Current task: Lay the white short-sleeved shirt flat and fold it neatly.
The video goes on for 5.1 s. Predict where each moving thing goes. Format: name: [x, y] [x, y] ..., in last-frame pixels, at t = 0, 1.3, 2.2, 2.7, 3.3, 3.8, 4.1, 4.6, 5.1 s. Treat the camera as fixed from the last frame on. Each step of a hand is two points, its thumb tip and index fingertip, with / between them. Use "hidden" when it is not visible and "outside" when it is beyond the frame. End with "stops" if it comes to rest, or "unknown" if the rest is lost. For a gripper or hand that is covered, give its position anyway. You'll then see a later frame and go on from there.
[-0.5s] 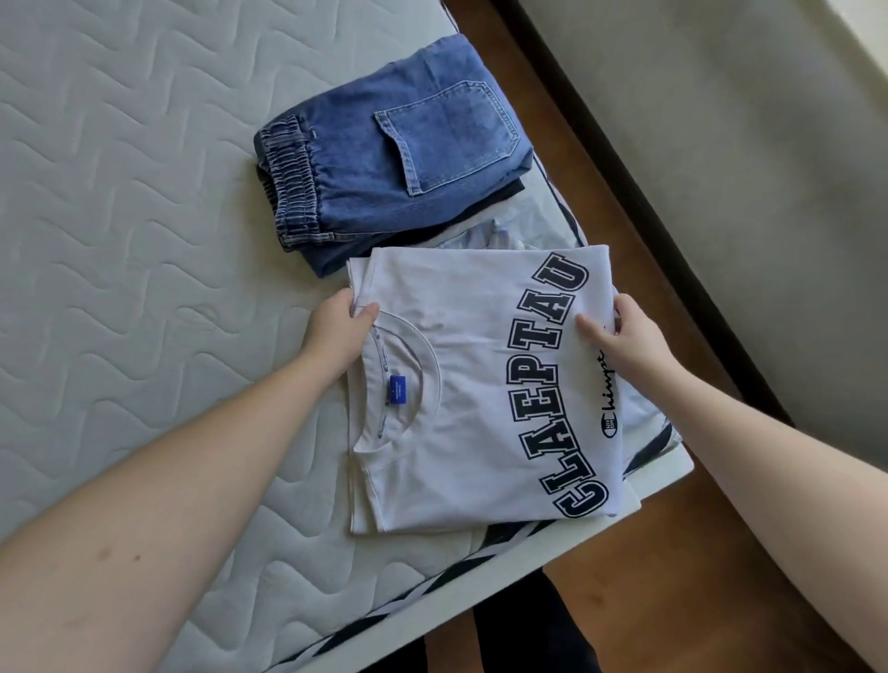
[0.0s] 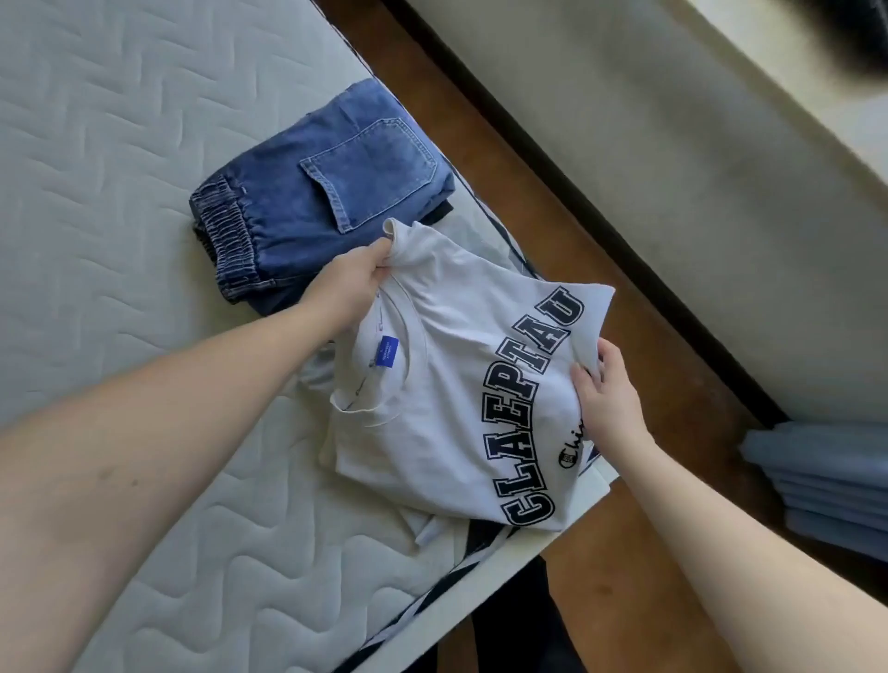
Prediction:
white printed short-sleeved shirt: [469, 384] [469, 390] [439, 376] stops
left hand: [389, 266]/[395, 262] [349, 421]/[359, 391] [300, 366]/[289, 362] [293, 354]/[297, 352] [304, 373]/[288, 356] [311, 362]/[281, 369] [388, 454]/[387, 452] [403, 522]/[403, 518] [410, 512]/[419, 528]
right hand: [574, 362]/[587, 340] [514, 517]/[506, 502] [491, 378]/[503, 392] [455, 251]/[470, 235] [458, 247]/[463, 239] [485, 248]/[502, 237] [537, 331]/[557, 318] [600, 373]/[609, 378] [581, 379]/[600, 376]

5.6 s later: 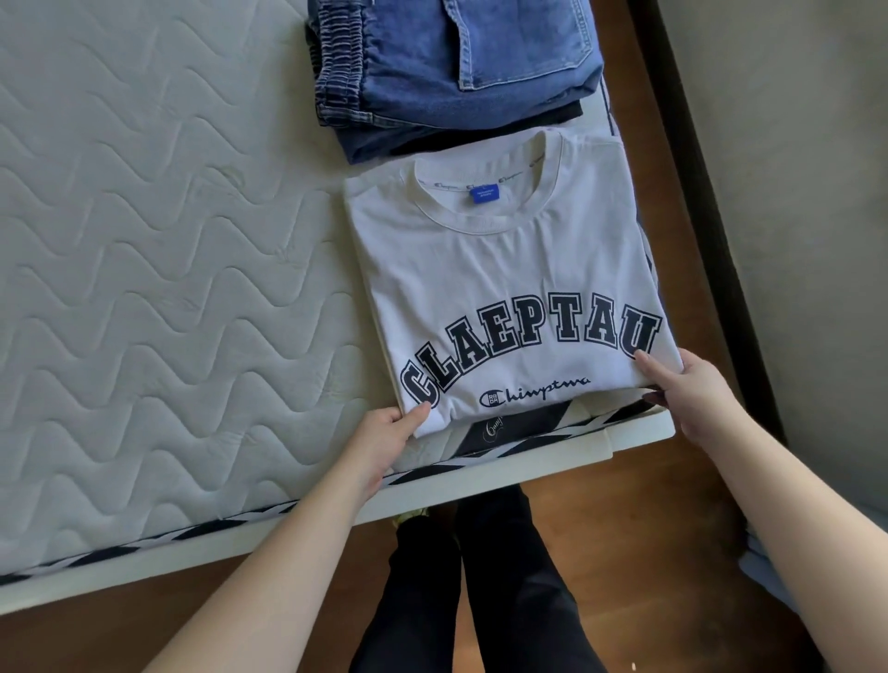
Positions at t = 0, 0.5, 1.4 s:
left hand: [427, 400]/[428, 423] [407, 418]/[394, 447] [493, 367]/[484, 315]
right hand: [635, 352]/[640, 352] [624, 379]/[637, 394] [520, 304]/[536, 261]

